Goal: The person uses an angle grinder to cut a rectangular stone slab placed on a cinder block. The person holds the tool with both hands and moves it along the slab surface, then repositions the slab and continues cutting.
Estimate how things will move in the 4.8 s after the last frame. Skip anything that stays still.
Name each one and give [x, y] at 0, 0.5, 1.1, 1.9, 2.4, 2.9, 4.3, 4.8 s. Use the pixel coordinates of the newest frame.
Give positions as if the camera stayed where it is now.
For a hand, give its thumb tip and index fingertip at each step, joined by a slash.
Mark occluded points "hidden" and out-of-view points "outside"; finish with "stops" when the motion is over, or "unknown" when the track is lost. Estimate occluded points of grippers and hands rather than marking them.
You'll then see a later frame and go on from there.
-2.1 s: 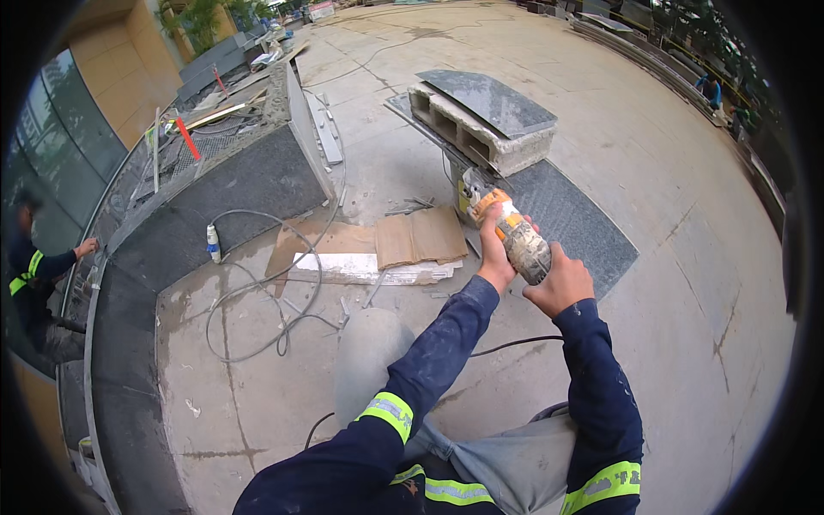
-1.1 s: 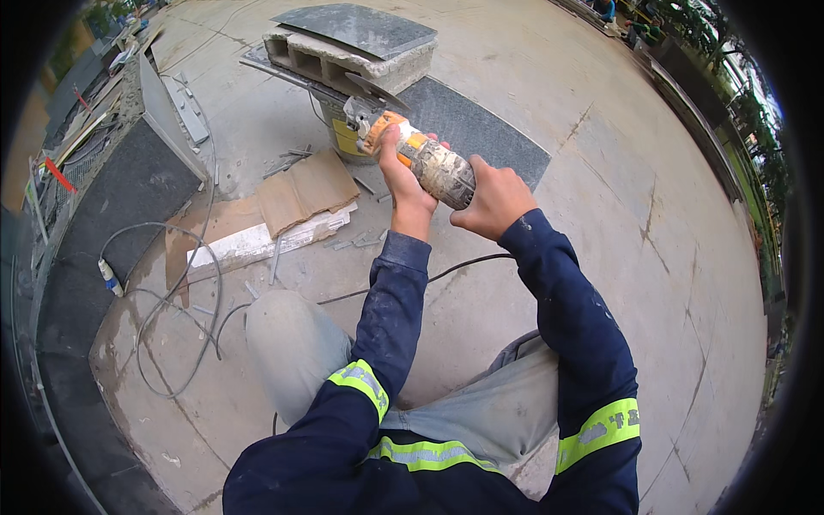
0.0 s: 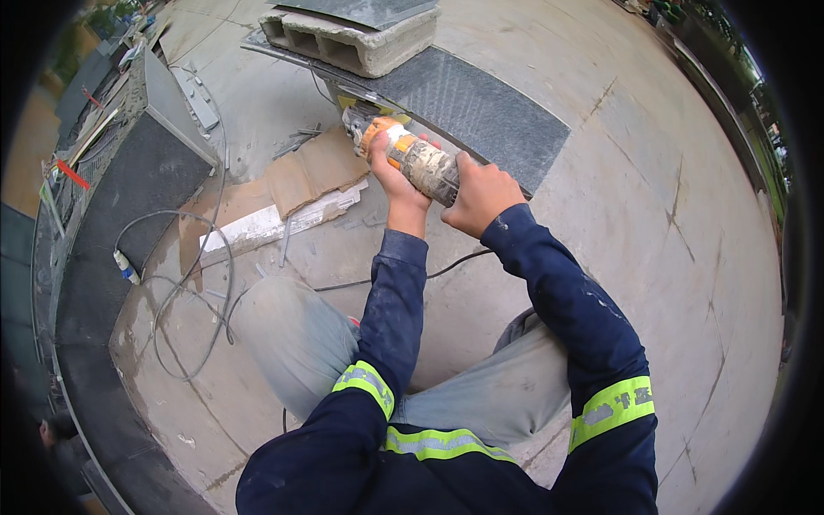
orange and grey angle grinder: [407, 154] [409, 148] [411, 144] [412, 142] [416, 143] [412, 139] stops
left hand: [379, 135]/[403, 131] [383, 133]/[412, 130] [388, 129]/[411, 127] [388, 125]/[414, 126] [390, 126]/[417, 126] [387, 121]/[412, 122] stops

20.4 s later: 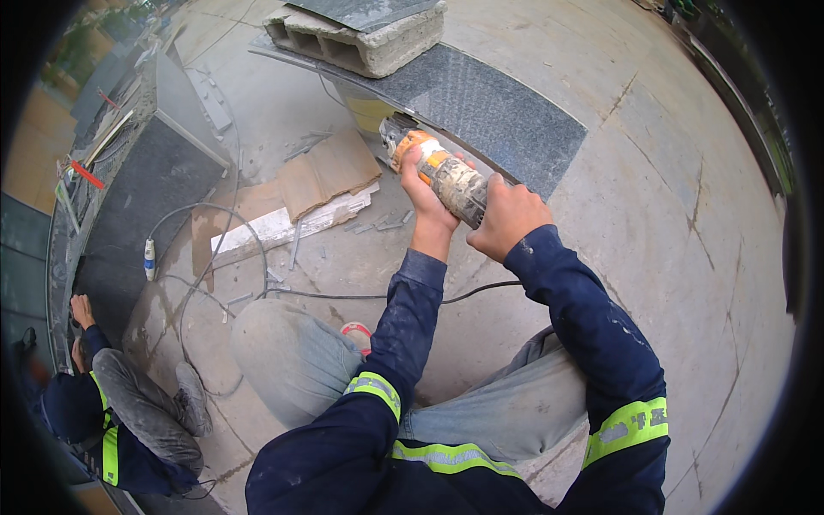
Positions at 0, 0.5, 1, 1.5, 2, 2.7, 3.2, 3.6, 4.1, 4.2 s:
right hand: [484, 230]/[500, 200] [488, 233]/[505, 201] [493, 237]/[509, 199] [496, 239]/[513, 205] [491, 232]/[502, 203] [489, 236]/[505, 206] [496, 237]/[512, 199] [503, 241]/[517, 209] [491, 234]/[507, 204] [489, 232]/[505, 202]

